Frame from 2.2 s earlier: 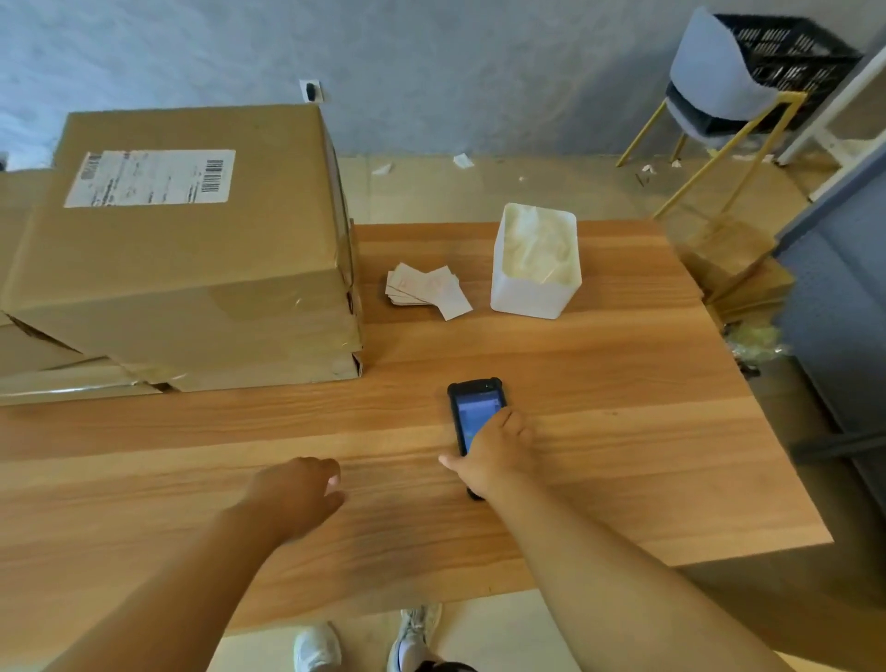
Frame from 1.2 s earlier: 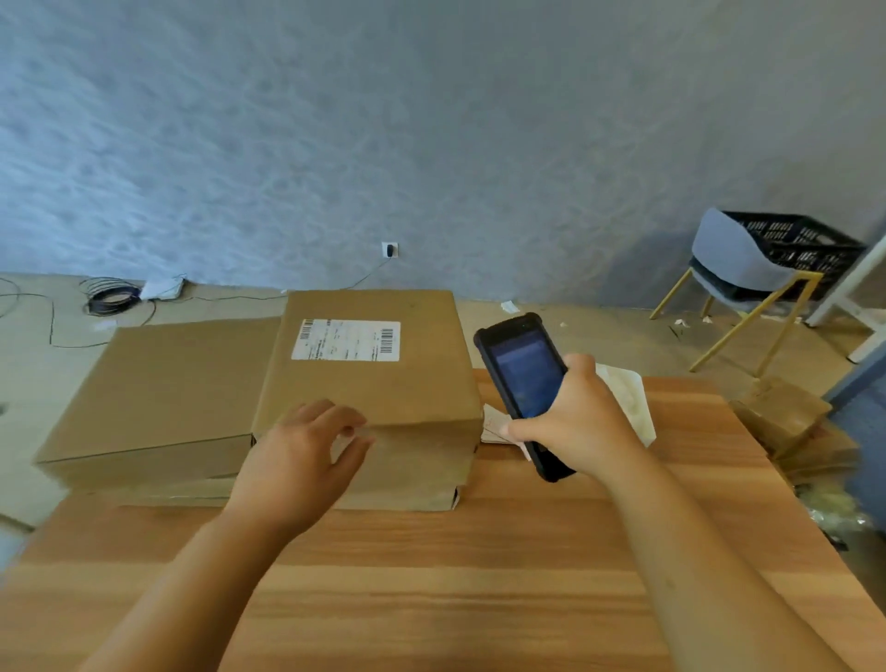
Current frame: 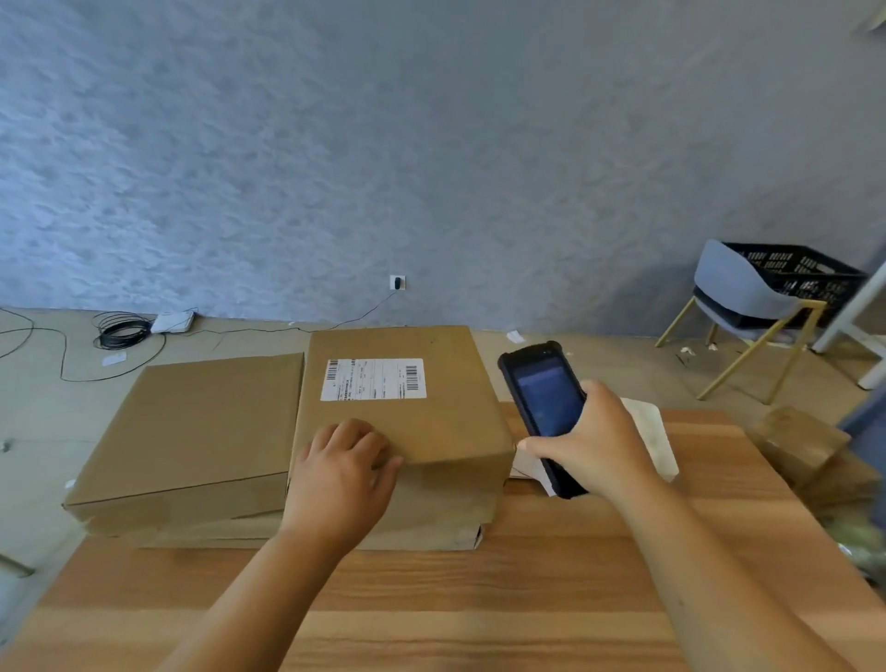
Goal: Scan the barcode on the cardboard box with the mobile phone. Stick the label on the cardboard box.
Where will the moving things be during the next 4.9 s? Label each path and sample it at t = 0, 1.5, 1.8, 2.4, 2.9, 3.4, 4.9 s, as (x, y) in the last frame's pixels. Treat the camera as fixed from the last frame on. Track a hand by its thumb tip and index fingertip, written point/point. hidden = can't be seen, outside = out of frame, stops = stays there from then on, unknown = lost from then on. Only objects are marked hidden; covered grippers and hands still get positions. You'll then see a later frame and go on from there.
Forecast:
black mobile phone: (552, 417) (593, 616) stops
cardboard box with shipping label: (401, 402) (406, 407) (408, 419) (372, 550) outside outside outside
left hand: (395, 461)/(382, 462) (326, 445)/(288, 416) (322, 458)/(307, 437) (241, 671)/(230, 651) outside outside (456, 585)/(448, 564)
right hand: (516, 446)/(561, 401) (502, 413)/(500, 434) (495, 430)/(509, 436) (508, 608)/(531, 573) outside outside (565, 548)/(576, 551)

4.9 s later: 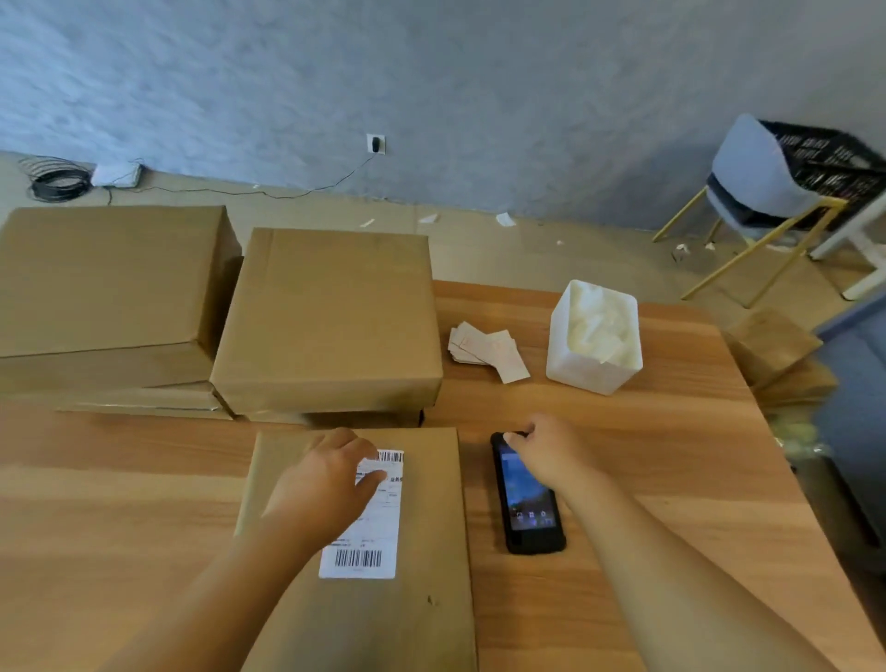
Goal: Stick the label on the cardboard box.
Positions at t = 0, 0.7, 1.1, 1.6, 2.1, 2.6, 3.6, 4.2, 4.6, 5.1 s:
white sticker label with red print: (507, 356) (500, 355) (526, 349) (416, 477) (350, 527) (306, 498) (271, 562) (266, 570) (259, 563) (278, 547)
left hand: (382, 463)/(378, 442) (396, 452)/(391, 463) (393, 469)/(394, 446) (342, 467)/(356, 462) (282, 521)/(292, 533) (287, 510)/(294, 526) (300, 506)/(292, 496) (308, 522)/(295, 512) (301, 514)/(290, 504) (306, 508)/(285, 461)
right hand: (506, 431)/(518, 435) (511, 376)/(521, 385) (528, 373)/(524, 368) (445, 478)/(443, 497) (378, 513)/(381, 538) (308, 512)/(304, 503) (327, 503)/(315, 519) (339, 520)/(316, 549) (330, 516)/(312, 532) (337, 507)/(319, 524)

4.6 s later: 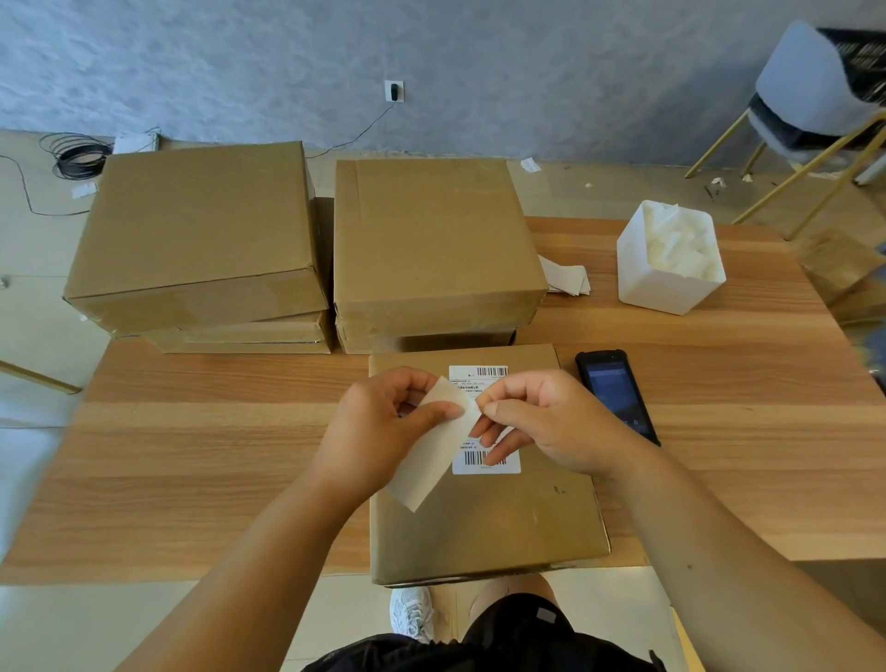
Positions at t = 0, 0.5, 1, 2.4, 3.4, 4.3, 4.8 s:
white sticker label with red print: (433, 443) (444, 432) (460, 380) (628, 371) (813, 287) (775, 291) (663, 320)
label backing paper: hidden hidden hidden (545, 366) (687, 212) (677, 216) (677, 216)
left hand: (460, 403)/(452, 393) (461, 400)/(438, 358) (459, 391)/(466, 393) (497, 372)/(502, 387) (706, 235)/(702, 242) (717, 261)/(707, 276) (636, 322)/(643, 327)
right hand: (484, 405)/(468, 421) (485, 400)/(473, 414) (474, 388)/(459, 395) (681, 379)/(666, 383) (834, 287)/(823, 294) (790, 290)/(780, 294) (649, 338)/(624, 332)

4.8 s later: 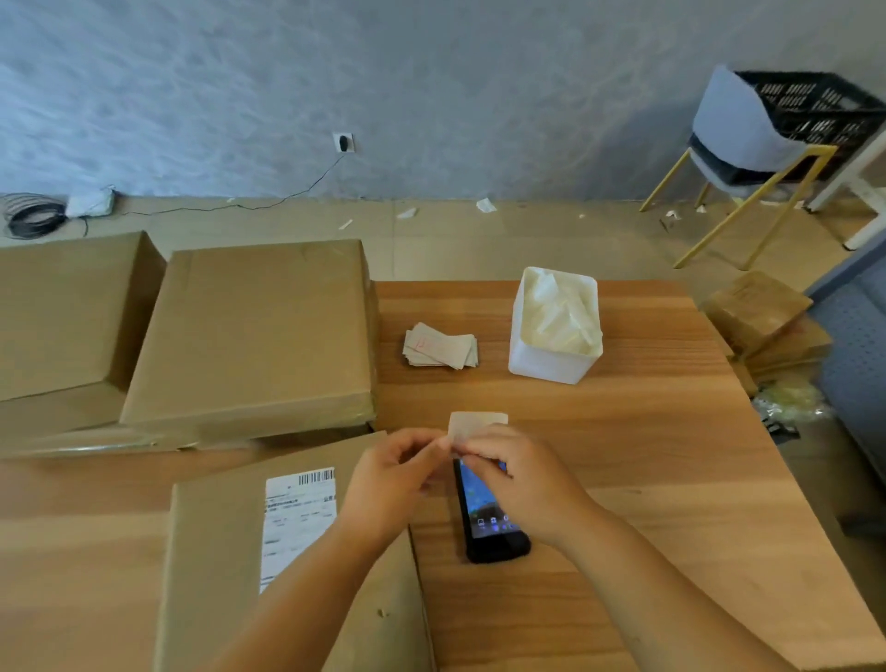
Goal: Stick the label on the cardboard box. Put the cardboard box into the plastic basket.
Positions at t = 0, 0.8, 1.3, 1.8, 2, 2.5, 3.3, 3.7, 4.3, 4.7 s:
cardboard box with shipping label: (293, 568) (293, 568) (293, 568) (293, 568) (293, 568) (293, 568) (293, 602) outside outside outside
white sticker label with red print: (478, 430) (260, 601) outside outside outside outside outside outside outside outside
left hand: (444, 435)/(456, 439) (198, 624)/(204, 623) outside outside outside outside outside/(163, 671) outside outside unknown
right hand: (462, 451)/(440, 442) (317, 598)/(318, 582) outside outside/(269, 669) outside/(266, 663) outside/(278, 643) (368, 579)/(402, 545) (189, 640)/(214, 610) outside outside

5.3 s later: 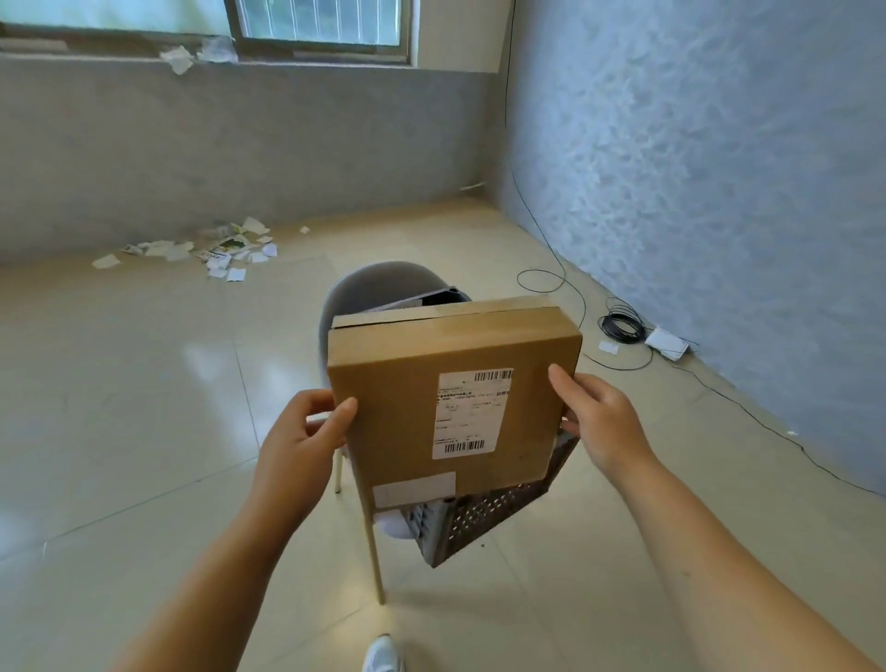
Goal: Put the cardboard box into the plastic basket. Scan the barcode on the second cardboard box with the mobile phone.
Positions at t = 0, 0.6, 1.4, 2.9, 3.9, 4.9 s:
cardboard box with shipping label: (454, 409) (447, 323) (413, 324) (438, 385) hidden hidden
white sticker label with red print: (414, 489) (432, 368) hidden hidden hidden hidden
left hand: (350, 393)/(348, 388) (386, 321)/(386, 334) (381, 342)/(373, 344) (478, 431)/(471, 425) unknown
right hand: (548, 360)/(536, 375) (500, 289)/(498, 312) (447, 324)/(451, 318) (591, 484)/(609, 476) unknown

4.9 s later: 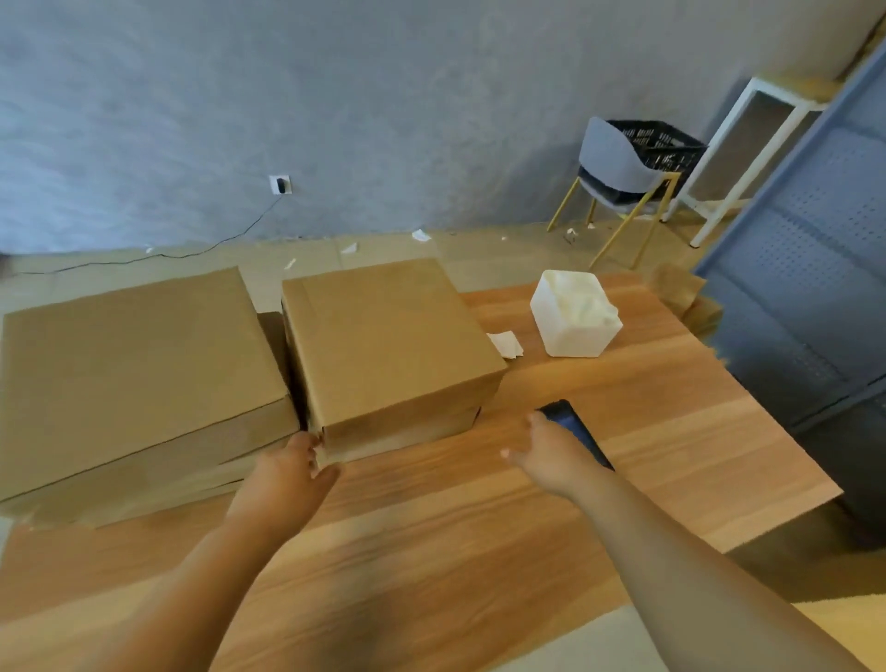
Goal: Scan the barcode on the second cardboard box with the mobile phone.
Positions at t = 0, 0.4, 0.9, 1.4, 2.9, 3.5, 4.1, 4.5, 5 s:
black mobile phone: (577, 436) (577, 436) (577, 436) (577, 436) (577, 436) (574, 444) (592, 432) (598, 445) (648, 526)
cardboard box with shipping label and white scuffs: (390, 346) (396, 337) (477, 318) (484, 597) (491, 535) (488, 518) stops
left hand: (341, 460)/(318, 433) (362, 429)/(337, 417) (387, 335)/(384, 288) (364, 553)/(336, 525) (433, 606)/(408, 585) (463, 500)/(437, 484) (460, 506)/(433, 486) (451, 575)/(428, 543) (454, 570)/(426, 535)
right hand: (501, 446)/(527, 408) (487, 389)/(485, 362) (588, 255)/(576, 247) (545, 430)/(547, 456) (516, 487)/(496, 463) (558, 468)/(588, 420) (577, 462)/(592, 418) (614, 494)/(597, 423) (685, 574)/(640, 502)

